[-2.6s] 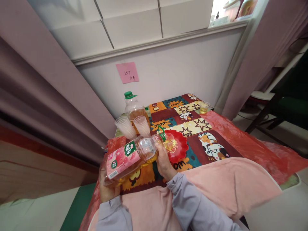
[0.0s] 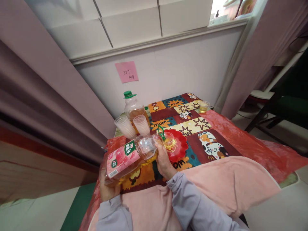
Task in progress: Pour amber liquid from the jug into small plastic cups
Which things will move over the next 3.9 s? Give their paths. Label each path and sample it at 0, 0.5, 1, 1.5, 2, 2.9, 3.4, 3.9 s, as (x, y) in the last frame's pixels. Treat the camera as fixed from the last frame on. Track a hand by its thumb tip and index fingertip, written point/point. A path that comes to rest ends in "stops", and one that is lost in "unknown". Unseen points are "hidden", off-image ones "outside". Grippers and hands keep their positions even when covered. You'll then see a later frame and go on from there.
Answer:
open jug with pink label and green handle: (131, 157) (132, 154) (133, 158) (127, 156) (125, 154) (128, 156) (132, 156) (123, 157)
small clear plastic cup: (169, 142) (169, 142) (169, 142) (169, 142) (167, 143) (191, 117) (211, 111) (209, 111)
left hand: (106, 162)/(109, 155) (100, 168)/(114, 155) (116, 166)/(122, 159) (133, 175)/(113, 143) (132, 169)/(111, 145) (135, 163)/(114, 144) (138, 165)/(117, 146) (133, 167)/(108, 150)
right hand: (156, 141)/(151, 139) (154, 138)/(153, 134) (143, 142)/(148, 138) (123, 154)/(134, 142) (168, 140)/(172, 129) (187, 117)/(192, 114) (207, 111)/(214, 108) (206, 111)/(213, 108)

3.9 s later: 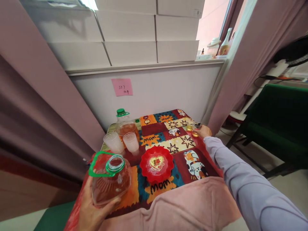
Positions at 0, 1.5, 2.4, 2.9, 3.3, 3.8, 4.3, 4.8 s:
open jug with pink label and green handle: (111, 180) (116, 181) (117, 179) (120, 178) (121, 177) (121, 180) (119, 183) (122, 181)
small clear plastic cup: hidden (126, 136) (157, 163) stops
left hand: (120, 191)/(95, 171) (120, 202)/(97, 174) (123, 196)/(99, 170) (125, 197)/(102, 170) (125, 197)/(103, 169) unknown
right hand: (193, 130)/(200, 129) (131, 137)/(131, 137) (160, 164)/(158, 155) (157, 165)/(157, 153) (159, 163)/(158, 150) (134, 182)/(141, 154) (122, 185)/(132, 164) (122, 180)/(133, 162)

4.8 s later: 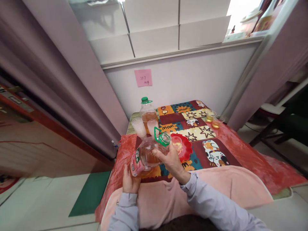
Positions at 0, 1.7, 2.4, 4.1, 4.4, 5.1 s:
open jug with pink label and green handle: (148, 155) (141, 157) (144, 157) stops
left hand: (128, 164)/(138, 155) (125, 165)/(128, 155) stops
right hand: (152, 150)/(158, 139) (165, 146)/(159, 140) (168, 145)/(162, 139) stops

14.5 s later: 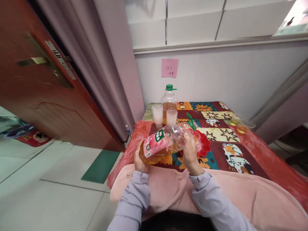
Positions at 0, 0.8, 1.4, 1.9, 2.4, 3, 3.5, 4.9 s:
open jug with pink label and green handle: (163, 141) (166, 135) (160, 136) (162, 136) (162, 136) (161, 136) (161, 136) (165, 140)
small clear plastic cup: (193, 137) (193, 137) (192, 138) (192, 136) (230, 127) (254, 133) stops
right hand: (186, 132)/(181, 129) (176, 137)/(176, 126) (191, 137)/(197, 127) (190, 136)/(193, 126) (225, 126)/(234, 119) (248, 128)/(264, 125) (247, 130)/(265, 126) (174, 115)/(173, 116)

